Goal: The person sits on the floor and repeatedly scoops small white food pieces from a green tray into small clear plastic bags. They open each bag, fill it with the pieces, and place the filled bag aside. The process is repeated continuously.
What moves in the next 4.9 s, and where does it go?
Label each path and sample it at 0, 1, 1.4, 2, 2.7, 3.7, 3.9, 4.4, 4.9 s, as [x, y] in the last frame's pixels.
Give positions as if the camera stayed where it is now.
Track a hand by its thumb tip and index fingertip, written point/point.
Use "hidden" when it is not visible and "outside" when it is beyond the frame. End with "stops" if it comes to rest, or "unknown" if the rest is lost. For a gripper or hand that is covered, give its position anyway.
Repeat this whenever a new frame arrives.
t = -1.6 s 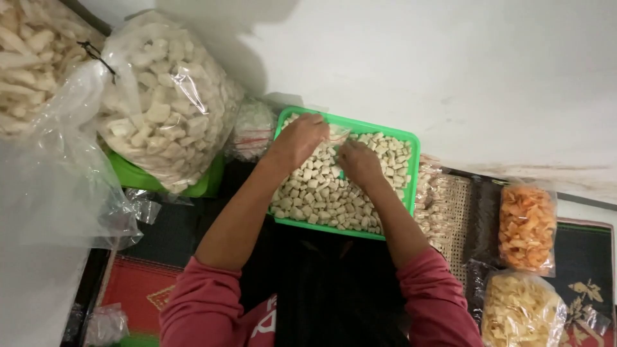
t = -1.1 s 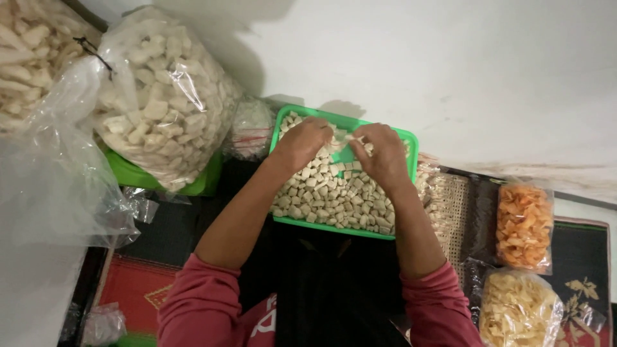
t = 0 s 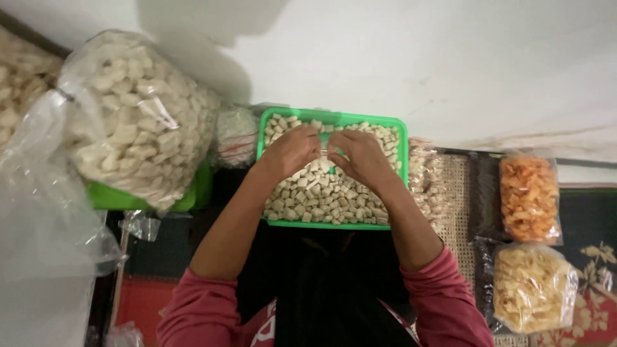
small clear zip bag with red seal line: [323, 159] [329, 156] [334, 159] [438, 178] [426, 167] hidden hidden hidden hidden
left hand: [321, 154]/[317, 152] [326, 148]/[324, 147] [331, 148]/[329, 148] [314, 126]/[319, 112] [304, 133]/[314, 131] [332, 110]/[347, 104] [336, 107]/[352, 103] [343, 107]/[356, 107] [343, 109]/[358, 110]
right hand: [329, 157]/[331, 149] [330, 149]/[332, 145] [336, 148]/[340, 150] [446, 171]/[445, 170] [426, 176]/[425, 169] [251, 136]/[251, 118] [247, 139]/[249, 120] [254, 130]/[259, 121] [258, 123]/[265, 121]

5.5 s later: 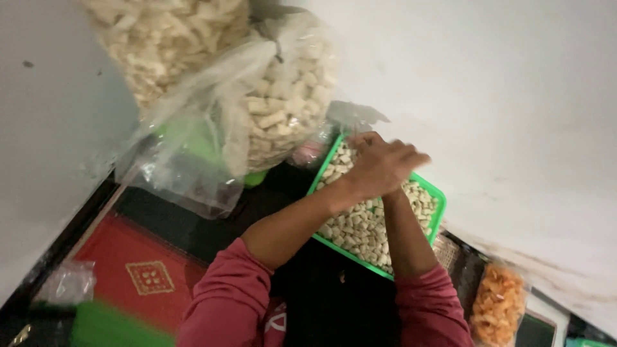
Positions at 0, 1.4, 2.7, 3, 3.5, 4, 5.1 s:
small clear zip bag with red seal line: [353, 129] [461, 178] [432, 184] [434, 185] [411, 190] [401, 153] [409, 154]
left hand: [414, 160]/[427, 162] [460, 173]/[461, 164] [414, 185]/[409, 182] [416, 177]/[432, 159] [406, 181]/[404, 179] [372, 134]/[387, 144] [400, 145]/[395, 149]
right hand: [359, 136]/[356, 138] [471, 171]/[467, 173] [443, 191]/[449, 192] [444, 187]/[447, 182] [416, 192]/[422, 188] [390, 184]/[384, 193] [332, 194]/[332, 187]

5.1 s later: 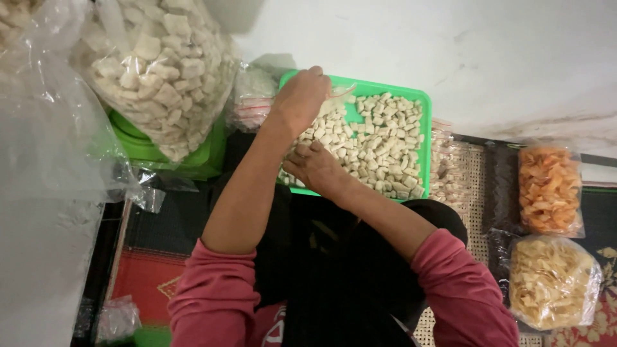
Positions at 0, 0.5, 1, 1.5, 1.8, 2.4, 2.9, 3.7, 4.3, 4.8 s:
small clear zip bag with red seal line: [335, 100] [338, 105] [352, 118] [351, 113] [338, 92] [336, 94] [350, 111] [358, 110] [358, 106] [353, 109]
left hand: [321, 96]/[319, 102] [323, 100]/[324, 106] [345, 110]/[342, 114] [350, 104]/[348, 107] [309, 88]/[324, 91] [308, 91]/[317, 101] [336, 102]/[333, 107] [352, 98]/[350, 100] stops
right hand: [291, 170]/[286, 164] [359, 118]/[359, 109] [361, 113]/[361, 103] [377, 112]/[355, 105] [340, 125]/[325, 130] [312, 139]/[317, 154] [361, 107]/[359, 95] [374, 100]/[368, 88] [367, 115]/[369, 108] [357, 130]/[363, 124]

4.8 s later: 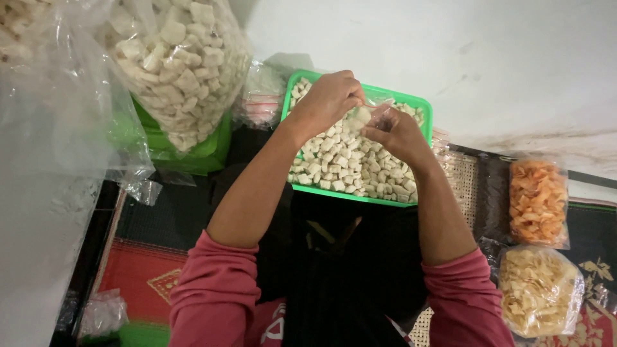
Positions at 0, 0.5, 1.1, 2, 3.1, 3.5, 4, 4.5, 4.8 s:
small clear zip bag with red seal line: [362, 116] [359, 115] [344, 102] [361, 122] [361, 125] [360, 127] [356, 128] [356, 103] [352, 105]
left hand: [362, 104]/[357, 106] [360, 100]/[355, 109] [335, 85]/[339, 97] [356, 109]/[350, 120] [360, 110]/[346, 119] [360, 112]/[348, 122] [362, 113]/[352, 123] [345, 86]/[345, 98] [344, 88]/[338, 102]
right hand: [364, 137]/[369, 131] [361, 124]/[370, 121] [323, 168]/[309, 164] [377, 110]/[376, 106] [381, 107]/[385, 104] [385, 112]/[371, 113] [361, 133]/[366, 131] [352, 162]/[348, 160] [355, 153]/[359, 162]

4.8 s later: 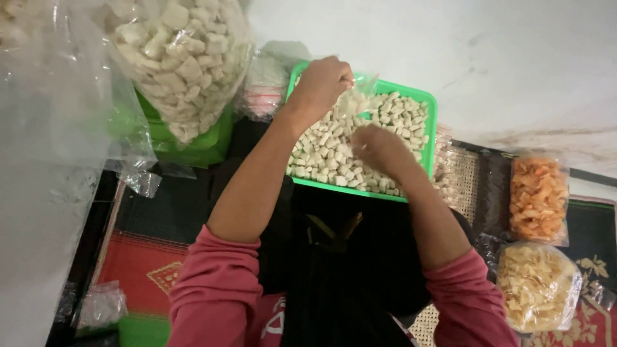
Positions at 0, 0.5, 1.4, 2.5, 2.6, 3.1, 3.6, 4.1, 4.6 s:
small clear zip bag with red seal line: [355, 97] [368, 122] [373, 116] [368, 109] [369, 110] [365, 111] [366, 120] stops
left hand: [348, 80]/[341, 94] [365, 109]/[362, 114] [372, 104]/[370, 101] [364, 103]/[360, 101] [363, 101]/[360, 101] [356, 103]/[355, 105] [355, 119]/[353, 114] [362, 119]/[359, 116] [365, 116]/[359, 121]
right hand: [356, 147]/[361, 156] [379, 108]/[386, 100] [384, 114]/[387, 101] [383, 124]/[382, 118] [372, 145]/[365, 133] [388, 125]/[383, 112] [380, 114]/[374, 102] [371, 114]/[363, 112] [368, 119]/[372, 104]

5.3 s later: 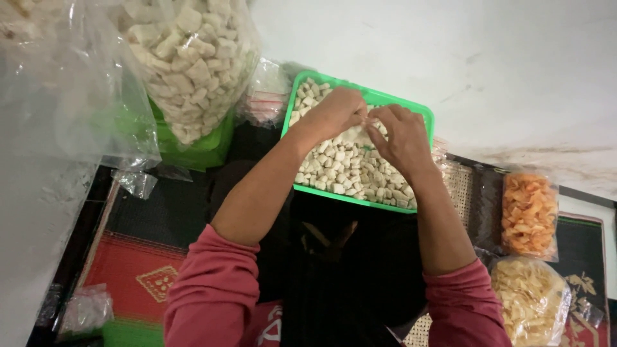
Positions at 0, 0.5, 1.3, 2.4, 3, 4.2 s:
small clear zip bag with red seal line: [362, 131] [362, 134] [359, 134] [360, 121] [361, 121] [363, 116]
left hand: [369, 123]/[357, 129] [367, 125]/[355, 127] [353, 121]/[349, 123] [354, 111]/[349, 113] [351, 114]/[350, 114] [353, 109]/[350, 109]
right hand: [365, 128]/[368, 117] [368, 132]/[376, 126] [371, 129]/[379, 128] [344, 163]/[345, 151] [377, 135]/[375, 127] [381, 135]/[378, 126]

